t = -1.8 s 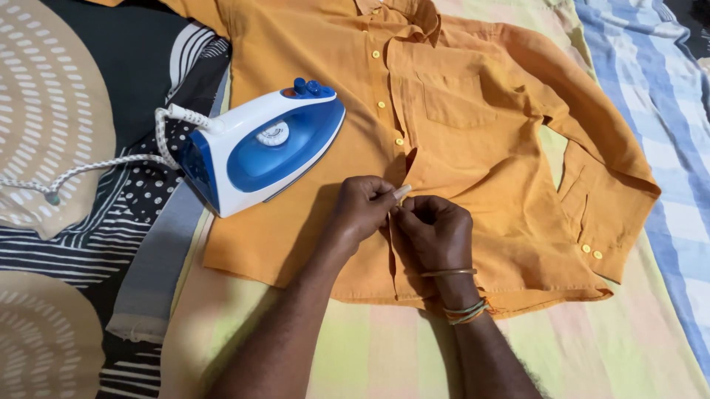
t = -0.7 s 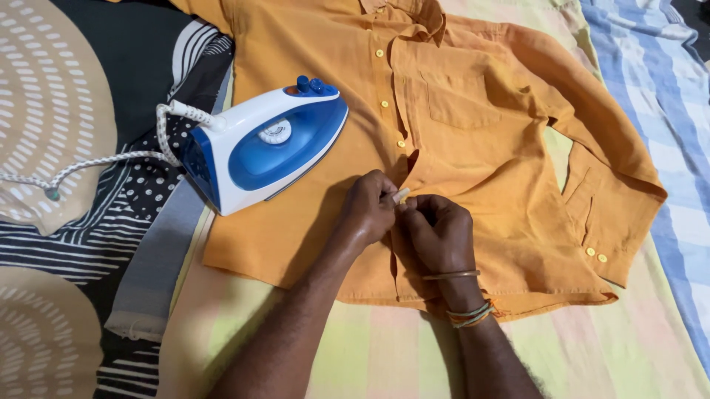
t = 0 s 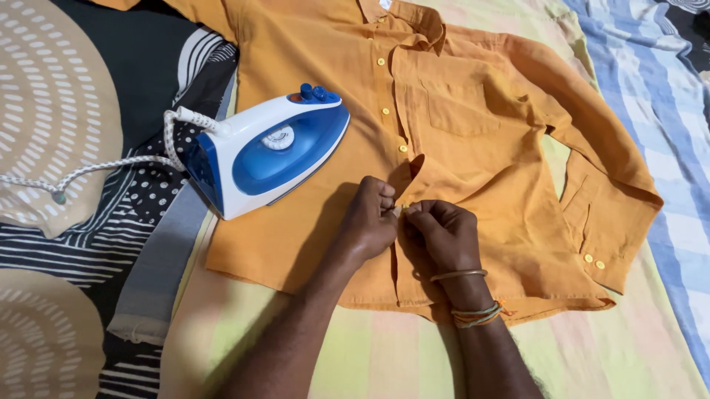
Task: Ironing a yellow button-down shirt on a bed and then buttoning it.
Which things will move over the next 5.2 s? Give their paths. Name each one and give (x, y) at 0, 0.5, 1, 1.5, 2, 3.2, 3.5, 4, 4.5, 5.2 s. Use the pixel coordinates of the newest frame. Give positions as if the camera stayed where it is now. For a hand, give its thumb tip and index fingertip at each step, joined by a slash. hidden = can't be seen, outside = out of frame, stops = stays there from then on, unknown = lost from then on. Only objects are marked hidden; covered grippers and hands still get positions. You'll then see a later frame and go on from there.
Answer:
yellow-orange button-down shirt: (412, 155) (412, 156) (411, 158) (414, 156) (416, 169) (412, 181) (413, 168) stops
left hand: (398, 208)/(388, 192) (394, 214)/(385, 188) (393, 212)/(387, 189) (397, 204)/(390, 198) (383, 231)/(370, 221) (382, 199)/(383, 190) (389, 173)/(393, 163) (398, 170)/(396, 166) stops
right hand: (412, 209)/(409, 218) (414, 209)/(409, 216) (416, 213)/(413, 220) (422, 257)/(436, 243) (443, 329)/(439, 314) (412, 196)/(421, 188) (406, 176)/(421, 185) (423, 167)/(419, 179) (416, 173)/(420, 179) (409, 175)/(414, 183)

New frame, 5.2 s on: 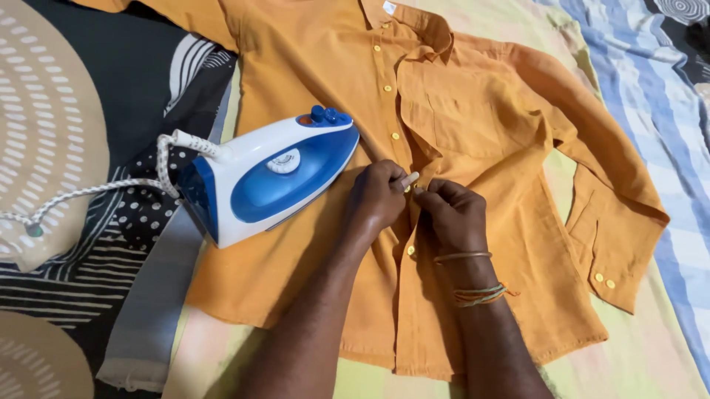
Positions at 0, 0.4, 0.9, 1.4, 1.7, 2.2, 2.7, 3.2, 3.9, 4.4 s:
left hand: (403, 181)/(402, 179) (406, 181)/(404, 179) (412, 180)/(408, 181) (412, 183)/(407, 185) (404, 182)/(396, 185) (398, 184)/(393, 180) (393, 187)/(392, 167) (402, 187)/(397, 167) (420, 196)/(403, 157) (423, 196)/(404, 163)
right hand: (416, 194)/(421, 203) (414, 195)/(414, 202) (418, 196)/(413, 192) (412, 195)/(413, 197) (410, 196)/(408, 197) (408, 198)/(407, 199) (414, 194)/(407, 197) (432, 167)/(431, 167) (420, 136)/(429, 142) (415, 117)/(418, 128)

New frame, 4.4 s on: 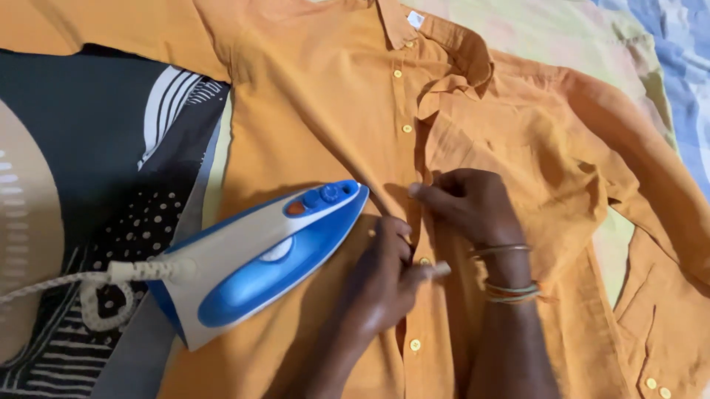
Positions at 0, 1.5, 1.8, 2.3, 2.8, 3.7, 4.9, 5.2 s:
yellow-orange button-down shirt: (428, 255) (420, 263) stops
left hand: (427, 277)/(407, 235) (405, 201)/(399, 190) (404, 196)/(400, 190) (402, 197)/(401, 191) (399, 194)/(399, 192) (397, 199)/(396, 191) (412, 206)/(399, 177) (408, 210)/(396, 178)
right hand: (426, 178)/(431, 187) (428, 200)/(419, 200) (417, 203)/(414, 210) (428, 206)/(425, 209) (425, 206)/(416, 206) (412, 209)/(416, 210) (429, 197)/(426, 203) (430, 201)/(425, 206)

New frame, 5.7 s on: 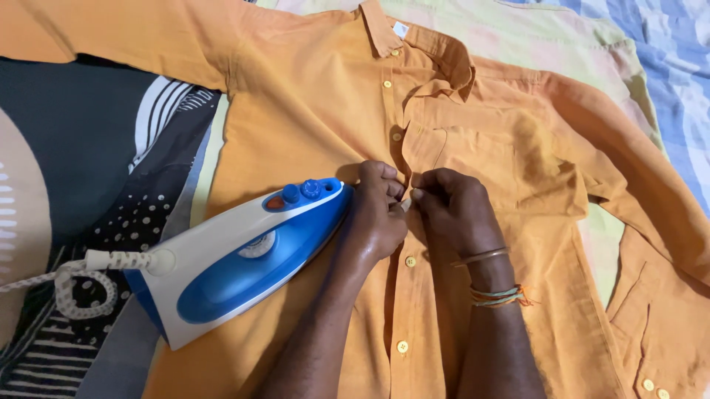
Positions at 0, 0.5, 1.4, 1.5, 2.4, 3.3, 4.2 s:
yellow-orange button-down shirt: (415, 256) (414, 247) (429, 240) (426, 241) (417, 244) (405, 251) (407, 247)
left hand: (400, 207)/(392, 173) (416, 208)/(395, 164) (409, 202)/(399, 161) (412, 207)/(400, 167) (405, 167)/(404, 142) (392, 135)/(387, 130) (391, 121)/(388, 122)
right hand: (417, 195)/(418, 186) (424, 127)/(439, 126) (413, 57)/(415, 49) (416, 66)/(417, 55) (417, 130)/(415, 133) (407, 135)/(410, 146) (405, 133)/(409, 138)

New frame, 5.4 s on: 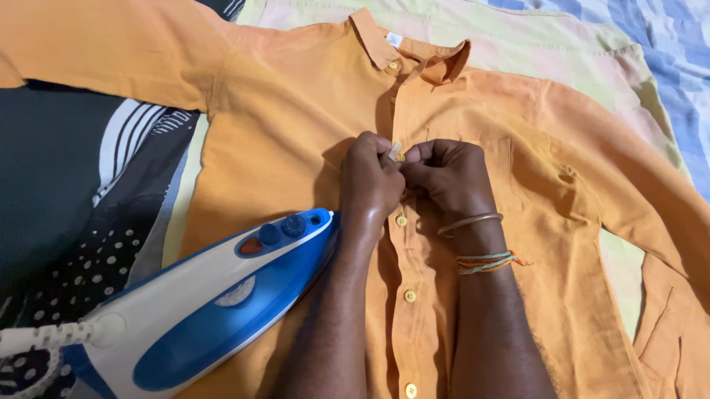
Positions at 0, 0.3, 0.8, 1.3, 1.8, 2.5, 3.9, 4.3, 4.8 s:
yellow-orange button-down shirt: (415, 292) (415, 291) (415, 290) (413, 288) (419, 285) (422, 298) (392, 299) stops
left hand: (392, 154)/(388, 149) (391, 154)/(386, 149) (395, 160)/(387, 147) (407, 164)/(384, 128) (415, 157)/(385, 124) (404, 151)/(398, 124) (410, 93)/(397, 98) (409, 98)/(398, 104) (403, 99)/(400, 100)
right hand: (402, 165)/(407, 164) (403, 162)/(410, 164) (415, 156)/(417, 167) (427, 143)/(427, 145) (414, 109)/(426, 115) (422, 97)/(420, 117) (432, 109)/(427, 127) (429, 111)/(421, 125) (428, 109)/(419, 115)

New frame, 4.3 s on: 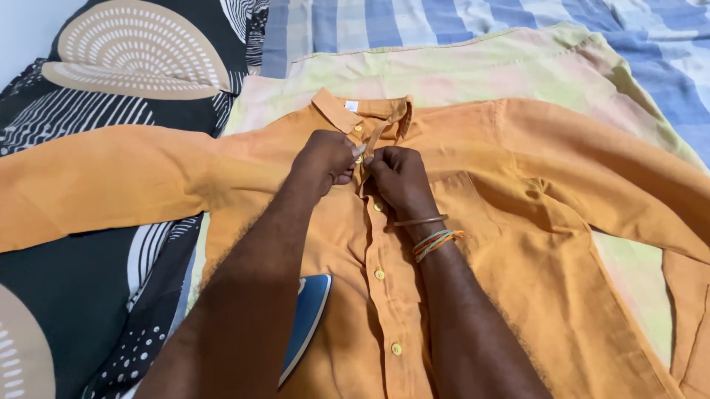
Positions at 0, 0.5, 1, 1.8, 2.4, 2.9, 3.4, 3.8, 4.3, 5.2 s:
yellow-orange button-down shirt: (401, 340) (400, 339) (403, 339) (406, 341) (405, 342) (407, 341) (406, 341) (418, 346) (420, 325) (422, 361)
left hand: (362, 147)/(354, 156) (357, 151)/(354, 153) (362, 150)/(355, 152) (349, 149)/(351, 152) (351, 158)/(351, 155) (352, 148)/(355, 151) (356, 152)/(354, 154) (365, 161)/(356, 147) (391, 160)/(378, 146) (451, 352)/(420, 298)
right hand: (369, 158)/(367, 172) (366, 158)/(361, 165) (359, 156)/(361, 172) (364, 157)/(363, 175) (366, 157)/(365, 171) (362, 158)/(365, 160) (372, 157)/(370, 161) (367, 173)/(367, 170) (353, 183)/(363, 175) (428, 72)/(424, 65)

